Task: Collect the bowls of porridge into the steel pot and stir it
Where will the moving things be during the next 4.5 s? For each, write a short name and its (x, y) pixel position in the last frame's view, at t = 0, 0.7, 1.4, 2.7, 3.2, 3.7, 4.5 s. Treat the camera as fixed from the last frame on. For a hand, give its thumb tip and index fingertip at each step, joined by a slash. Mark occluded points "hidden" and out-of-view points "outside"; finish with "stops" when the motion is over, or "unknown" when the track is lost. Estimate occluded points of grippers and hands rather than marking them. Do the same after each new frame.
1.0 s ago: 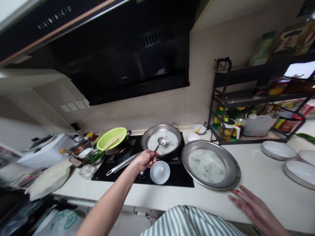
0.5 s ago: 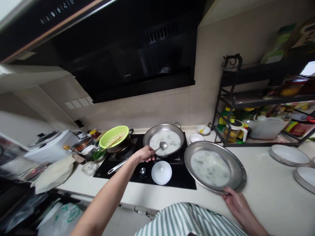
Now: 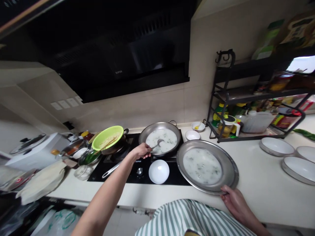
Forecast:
small metal ladle: (157, 145) (157, 143) (165, 141) (158, 144) (157, 148) stops
wide steel basin: (207, 167) (204, 166) (202, 165) hidden (200, 163) stops
left hand: (155, 150)/(151, 152) (154, 147)/(150, 148) (154, 149)/(156, 148) (152, 152)/(152, 155) (151, 154)/(150, 155) (151, 156)/(151, 156) (148, 152)/(149, 151)
right hand: (220, 185)/(225, 188) (217, 183)/(221, 184) (215, 182)/(219, 182) unknown

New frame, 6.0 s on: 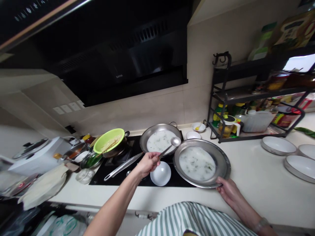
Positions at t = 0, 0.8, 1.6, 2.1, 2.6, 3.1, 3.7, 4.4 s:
small metal ladle: (171, 146) (156, 150) (162, 148) (179, 155) (167, 150) (158, 146) stops
left hand: (163, 157)/(164, 156) (149, 155)/(148, 155) (149, 156)/(152, 152) (166, 165)/(169, 164) unknown

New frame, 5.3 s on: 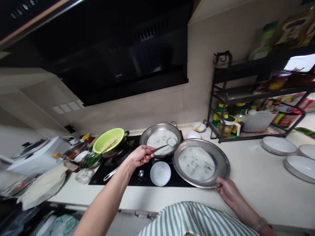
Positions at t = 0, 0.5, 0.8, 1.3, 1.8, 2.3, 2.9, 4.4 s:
small metal ladle: (166, 145) (181, 156) (181, 153) (179, 147) (155, 146) (157, 146) (158, 147) hidden
left hand: (154, 154)/(156, 150) (170, 168)/(175, 169) unknown

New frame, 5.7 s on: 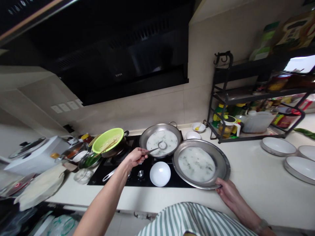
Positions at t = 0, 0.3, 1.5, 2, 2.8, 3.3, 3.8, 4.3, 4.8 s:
small metal ladle: (158, 148) (160, 148) (182, 157) (185, 154) (159, 148) (159, 147) (161, 147) (180, 153) (184, 156)
left hand: (149, 153)/(149, 152) (148, 155)/(149, 152) (169, 167)/(172, 169) (170, 169)/(174, 164) (156, 151)/(156, 151) (150, 153)/(150, 151) (151, 153)/(151, 151) (167, 162)/(170, 162) (172, 172)/(177, 169)

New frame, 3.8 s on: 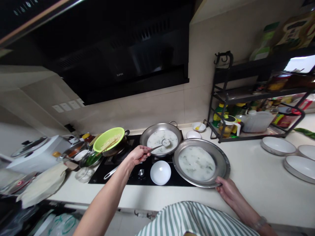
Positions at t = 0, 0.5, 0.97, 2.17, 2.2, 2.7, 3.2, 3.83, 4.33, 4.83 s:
small metal ladle: (161, 146) (180, 152) (184, 155) (159, 148) (159, 148) (159, 146) (165, 144) (181, 155) (177, 146) (156, 147)
left hand: (151, 152)/(152, 150) (167, 161)/(170, 160) (172, 171)/(177, 168) (151, 152)/(150, 151) (150, 151)/(150, 151) (150, 152)/(149, 150) (153, 153)/(154, 150) (169, 169)/(174, 170) (165, 158)/(168, 155) (149, 156)/(151, 156)

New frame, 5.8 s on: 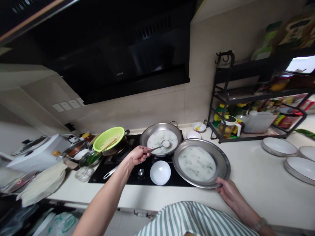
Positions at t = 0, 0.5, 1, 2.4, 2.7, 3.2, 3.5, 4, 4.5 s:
small metal ladle: (161, 146) (177, 150) (187, 156) (152, 146) (154, 144) (178, 155) (184, 157) (171, 143) (155, 146)
left hand: (151, 152)/(151, 150) (163, 159)/(165, 157) (169, 171)/(177, 163) (143, 150)/(144, 148) (142, 151)/(146, 147) (165, 162)/(169, 161) (169, 172)/(176, 168) (158, 154)/(162, 151) (150, 150)/(151, 151)

